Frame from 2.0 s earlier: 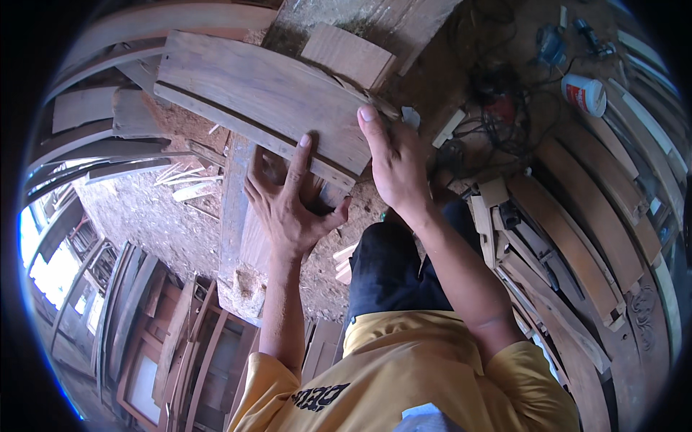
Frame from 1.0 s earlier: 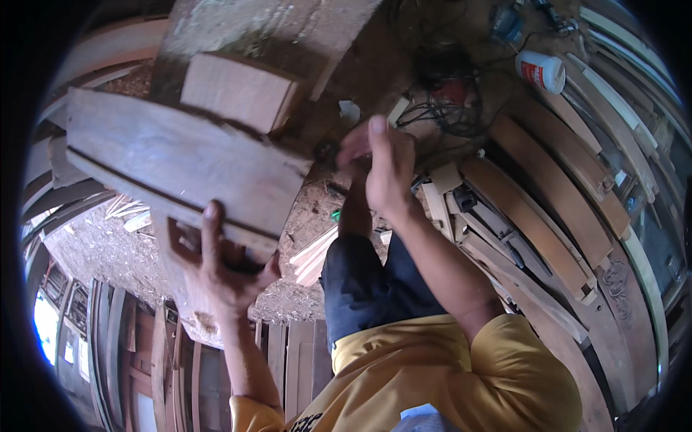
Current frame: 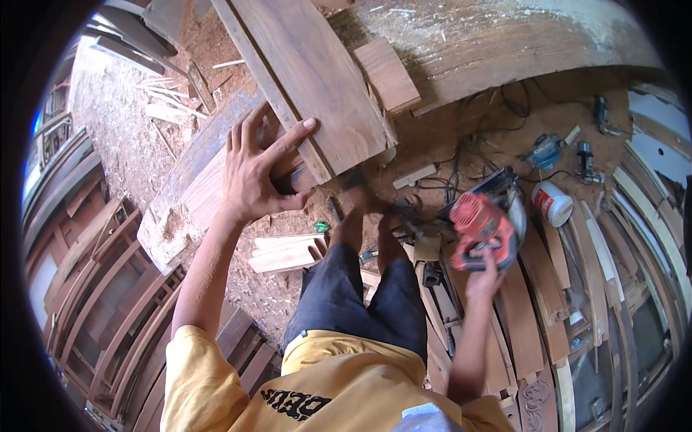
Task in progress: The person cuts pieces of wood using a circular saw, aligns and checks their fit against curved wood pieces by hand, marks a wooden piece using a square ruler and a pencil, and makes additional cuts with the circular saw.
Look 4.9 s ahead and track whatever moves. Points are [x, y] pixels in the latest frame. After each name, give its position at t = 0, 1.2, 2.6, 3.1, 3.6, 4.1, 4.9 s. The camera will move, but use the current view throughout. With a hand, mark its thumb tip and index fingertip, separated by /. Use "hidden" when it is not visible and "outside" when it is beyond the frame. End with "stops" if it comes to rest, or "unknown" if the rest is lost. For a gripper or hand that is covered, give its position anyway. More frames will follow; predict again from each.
wide wooden cutting jig with guide strip: [305, 76] [308, 67] [293, 62] [281, 56] [282, 54] [282, 49] [269, 30]
red and grey circular saw: [489, 225] [427, 236] [365, 196] [373, 179] [370, 175] [360, 164] [326, 116]
left hand: [308, 190]/[313, 124] [319, 186]/[295, 94] [282, 185]/[284, 148] [292, 226]/[282, 181] [294, 223]/[277, 175] [296, 213]/[270, 162] [306, 173]/[271, 117]
right hand: [487, 249]/[496, 239] [389, 300]/[425, 277] [317, 289]/[322, 238] [289, 268]/[300, 227] [285, 262]/[297, 234] [276, 241]/[289, 220] [244, 209]/[253, 147]

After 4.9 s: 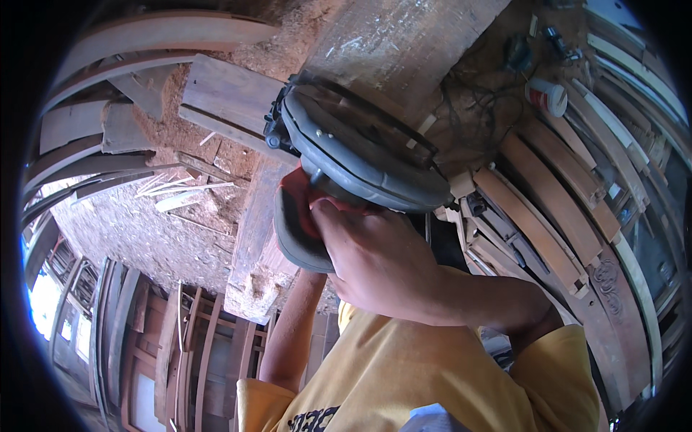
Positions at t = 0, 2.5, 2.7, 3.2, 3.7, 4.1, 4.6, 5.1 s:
wide wooden cutting jig with guide strip: [247, 110] [279, 112] [288, 112] [399, 104] [526, 118] [477, 100] [380, 100] [300, 123]
red and grey circular saw: [351, 167] [462, 125] stops
pale wooden board with tenon: [276, 243] [276, 243] [276, 243] [341, 163] [325, 158] [293, 156] [326, 175] [334, 188]
left hand: [348, 197]/[299, 174] [358, 212]/[324, 178] [356, 211]/[321, 180] [328, 219]/[294, 182] [306, 228]/[276, 184] [280, 229]/[251, 210] [298, 213]/[280, 186] [365, 212]/[308, 162]
right hand: [341, 258]/[329, 224] [330, 143]/[339, 124] [302, 200]/[341, 156] [468, 177]/[474, 161] [531, 218]/[532, 199] [510, 216]/[511, 197] [468, 204]/[473, 179] [377, 159]/[383, 161]

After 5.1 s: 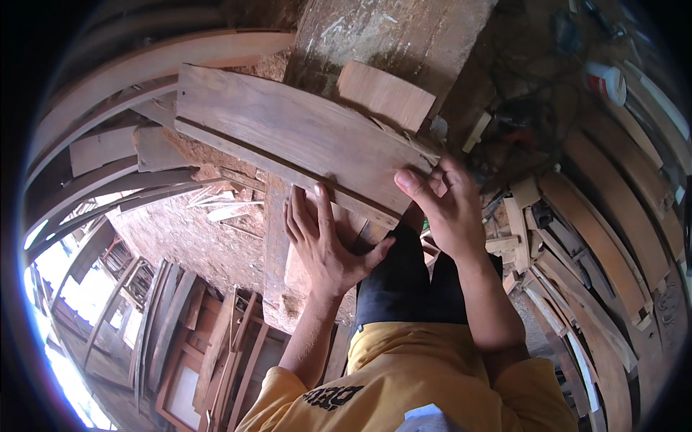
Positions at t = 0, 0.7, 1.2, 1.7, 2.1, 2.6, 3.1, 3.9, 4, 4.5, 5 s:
wide wooden cutting jig with guide strip: [297, 138] [297, 138] [299, 136] [296, 139] [294, 158] [301, 195] [303, 144] [298, 130] [301, 127] [300, 125] [307, 119]
red and grey circular saw: [524, 121] [524, 121] [524, 121] [524, 121] [524, 121] [530, 130] [551, 137] [636, 140] [635, 165] [500, 220] [493, 216]
pale wooden board with tenon: [341, 216] [322, 220] stops
left hand: [393, 240]/[315, 183] [398, 234]/[331, 179] [396, 234]/[332, 181] [395, 238]/[334, 187] [385, 243]/[311, 195] [379, 260]/[274, 222] [380, 229]/[314, 177] [389, 224]/[338, 168] [392, 225]/[341, 168] [391, 223]/[341, 165] [390, 230]/[340, 181]
right hand: [397, 175]/[409, 176] [416, 149]/[410, 159] [417, 149]/[410, 158] [414, 155]/[409, 152] [414, 173]/[407, 181] [498, 132]/[501, 126] [556, 148]/[560, 136] [655, 182]/[667, 172] [652, 219]/[660, 204] [494, 317]/[507, 293] [463, 324]/[478, 296]

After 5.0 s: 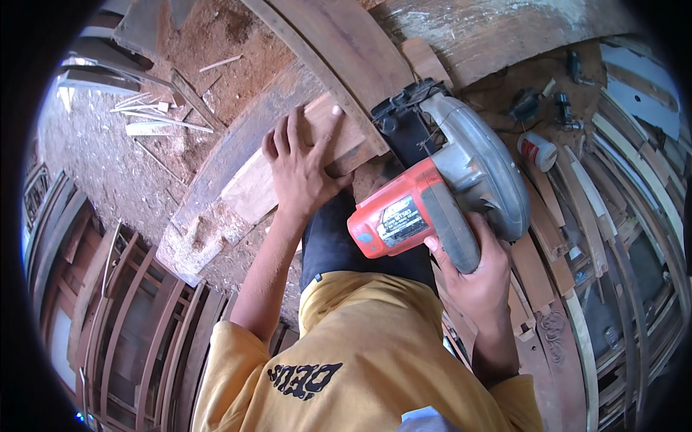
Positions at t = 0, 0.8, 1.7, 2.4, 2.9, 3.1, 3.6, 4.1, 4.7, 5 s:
wide wooden cutting jig with guide strip: [341, 54] [309, 51] [294, 36] [289, 31] [292, 46] [301, 63] [323, 71] [326, 69] [335, 61] [333, 44]
red and grey circular saw: [446, 184] [437, 154] [438, 115] [433, 99] [435, 140] [443, 163] [460, 201] [442, 194] [426, 166] [412, 133]
left hand: [347, 174]/[341, 111] [327, 164]/[318, 123] [328, 188]/[322, 145] [334, 195]/[327, 149] [325, 173]/[315, 130] [333, 183]/[321, 132] [337, 186]/[329, 125] [336, 185]/[331, 125] [342, 183]/[342, 125] [334, 162]/[347, 129]
right hand: [431, 242]/[449, 217] [410, 238]/[408, 196] [361, 222]/[369, 177] [363, 200]/[366, 159] [389, 250]/[383, 206] [415, 256]/[417, 216] [451, 292]/[461, 253] [437, 287]/[444, 242] [416, 251]/[426, 218] [398, 213]/[408, 188]

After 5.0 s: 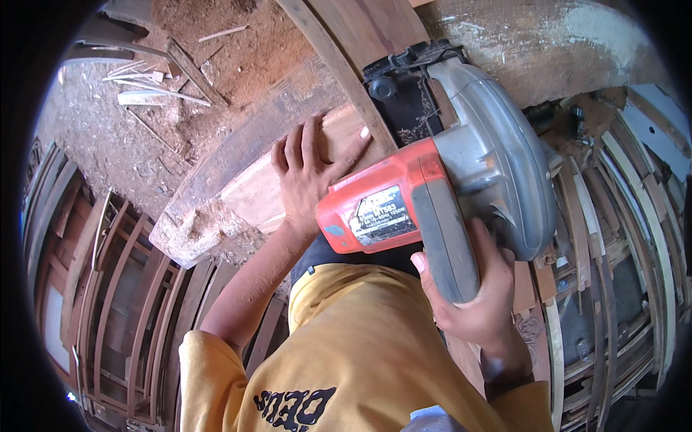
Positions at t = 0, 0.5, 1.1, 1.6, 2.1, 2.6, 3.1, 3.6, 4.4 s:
wide wooden cutting jig with guide strip: [362, 32] [340, 14] [419, 106] [360, 50] [354, 49] [369, 54] [375, 52] [390, 42] [388, 30]
red and grey circular saw: [443, 167] [432, 130] [414, 13] [532, 251] [464, 236] [462, 221] [456, 207] [447, 194] [439, 170]
left hand: [347, 166]/[366, 134] [358, 171]/[333, 127] [344, 174]/[336, 137] [352, 178]/[353, 118] [350, 177]/[357, 118] [353, 182]/[361, 123] [357, 185]/[364, 124] [365, 173]/[376, 126] [368, 171]/[378, 127]
right hand: [419, 262]/[434, 239] [394, 232]/[412, 196] [252, 90]/[300, 70] [502, 303]/[530, 281] [436, 296]/[454, 270] [442, 287]/[457, 267] [440, 282]/[454, 253] [447, 260]/[460, 248] [450, 254]/[458, 211]

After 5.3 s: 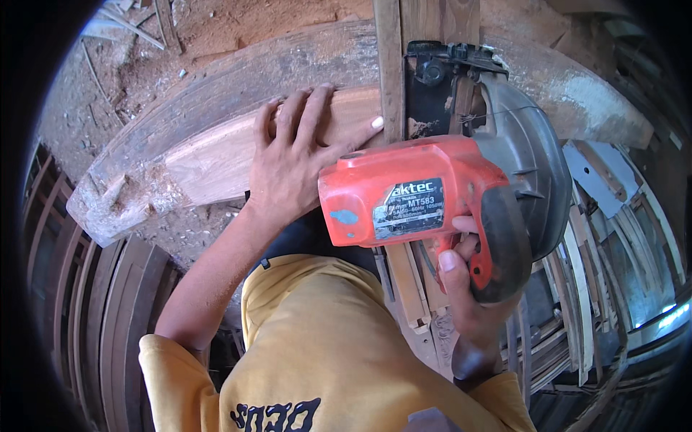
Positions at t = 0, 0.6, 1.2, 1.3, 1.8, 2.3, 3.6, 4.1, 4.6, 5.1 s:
wide wooden cutting jig with guide strip: [427, 24] [427, 76] [426, 72] [426, 65] [422, 30] [427, 15] [404, 44] [359, 35] [322, 58] [390, 39]
red and grey circular saw: [449, 175] [442, 236] [439, 222] [439, 215] [448, 186] [454, 172] [525, 263] [421, 163] [404, 152] [466, 195]
left hand: [345, 160]/[373, 120] [330, 173]/[378, 118] [328, 171]/[378, 116] [329, 173]/[378, 116] [347, 161]/[374, 118] [347, 162]/[377, 124] [322, 161]/[359, 102] [287, 160]/[312, 90] [304, 181]/[295, 93] [307, 165]/[338, 103]
right hand: [442, 257]/[450, 229] [434, 291]/[446, 266] [424, 282]/[431, 271] [428, 278]/[436, 276] [443, 261]/[455, 247] [441, 261]/[457, 254] [513, 306]/[543, 276] [413, 160]/[420, 156] [378, 134]/[386, 131] [442, 113]/[478, 107]

